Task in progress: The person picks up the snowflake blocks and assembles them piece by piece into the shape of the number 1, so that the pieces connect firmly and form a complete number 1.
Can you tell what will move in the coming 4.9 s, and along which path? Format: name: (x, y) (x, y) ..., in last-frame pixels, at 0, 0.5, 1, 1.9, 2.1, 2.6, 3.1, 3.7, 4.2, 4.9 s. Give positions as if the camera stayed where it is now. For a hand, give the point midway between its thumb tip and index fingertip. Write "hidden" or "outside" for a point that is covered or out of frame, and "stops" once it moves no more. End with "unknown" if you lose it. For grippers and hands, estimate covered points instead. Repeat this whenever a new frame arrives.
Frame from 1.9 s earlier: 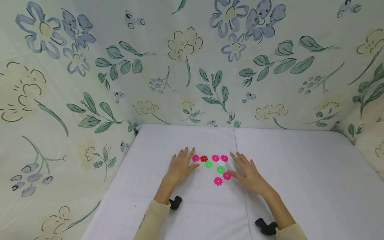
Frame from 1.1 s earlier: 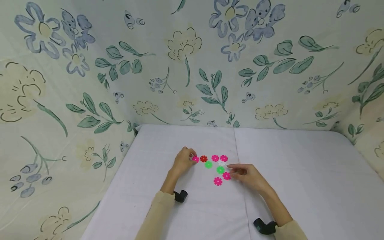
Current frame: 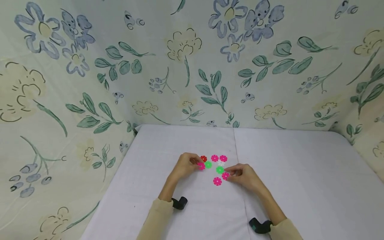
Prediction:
pink snowflake block: (201, 166) (206, 167) (208, 165) (213, 164) (213, 164) (213, 164) (213, 163) (210, 164) (208, 162) (204, 164)
pink snowflake block: (226, 176) (227, 176) (223, 170) (218, 164) (218, 164) (218, 164) (218, 163) (216, 165) (213, 162) (210, 164)
left hand: (204, 165) (210, 166) (212, 165) (215, 165) (216, 165) (216, 165) (216, 165) (220, 167) (215, 165) (213, 164)
right hand: (230, 175) (231, 177) (227, 169) (224, 164) (224, 163) (224, 163) (224, 163) (222, 165) (227, 164) (227, 169)

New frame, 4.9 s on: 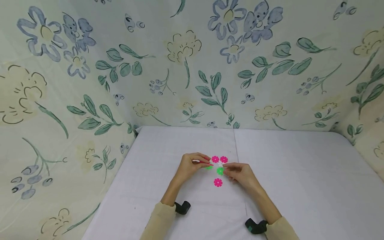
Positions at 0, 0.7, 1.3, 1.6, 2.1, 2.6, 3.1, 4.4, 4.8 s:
green snowflake block: (220, 171) (221, 171) (221, 171) (221, 171) (224, 173) (220, 166) (219, 164) (217, 163) (219, 161)
right hand: (227, 169) (225, 170) (224, 171) (224, 173) (228, 173) (225, 165) (224, 164) stops

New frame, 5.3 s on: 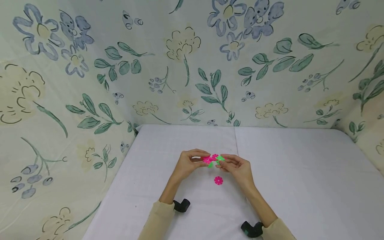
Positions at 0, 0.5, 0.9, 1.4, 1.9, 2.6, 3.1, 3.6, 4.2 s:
pink snowflake block: (206, 161) (206, 161) (205, 160) (203, 163) (202, 163) (197, 158) (196, 158) (197, 160) (198, 161)
pink snowflake block: (212, 159) (212, 159) (211, 159) (209, 162) (208, 163) (202, 158) (201, 158) (203, 159) (204, 161)
green snowflake block: (220, 159) (219, 159) (218, 160) (216, 162) (216, 162) (210, 159) (209, 157) (210, 159) (212, 161)
right hand: (224, 159) (223, 160) (222, 161) (221, 162) (221, 162) (226, 166) (224, 175) (222, 181) (222, 183)

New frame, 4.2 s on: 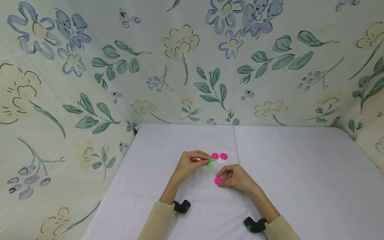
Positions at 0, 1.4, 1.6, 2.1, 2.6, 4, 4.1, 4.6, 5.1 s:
green snowflake block: (211, 160) (211, 162) (211, 162) (210, 162) (211, 161) (208, 163) (208, 163) (202, 162) (200, 162)
pink snowflake block: (219, 180) (218, 160) (218, 160) (218, 160) (217, 160) (216, 163) (215, 163) (209, 162) (207, 162)
right hand: (221, 182) (223, 161) (223, 161) (222, 161) (222, 160) (220, 163) (220, 163) (230, 159) (231, 157)

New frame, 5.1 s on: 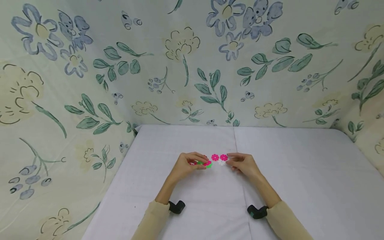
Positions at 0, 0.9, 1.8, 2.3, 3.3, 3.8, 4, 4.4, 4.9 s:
pink snowflake block: (224, 157) (224, 160) (223, 163) (218, 163) (217, 165) stops
left hand: (210, 166) (211, 164) (212, 164) (213, 165) (214, 165) (214, 166) (213, 166) (218, 166) (218, 165)
right hand: (231, 158) (227, 161) (228, 162) (224, 163) (222, 165) stops

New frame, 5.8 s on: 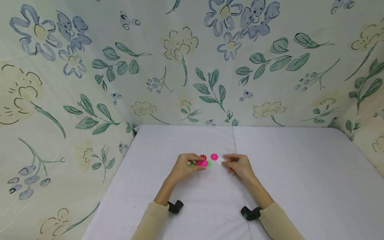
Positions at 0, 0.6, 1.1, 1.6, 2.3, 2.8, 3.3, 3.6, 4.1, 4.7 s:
white snowflake block: (220, 162) (222, 162) (221, 158) (216, 160) (215, 159) (214, 160) (215, 159) (214, 159) (212, 160) (212, 162)
right hand: (226, 161) (226, 163) (226, 158) (223, 160) (221, 159) (221, 160) stops

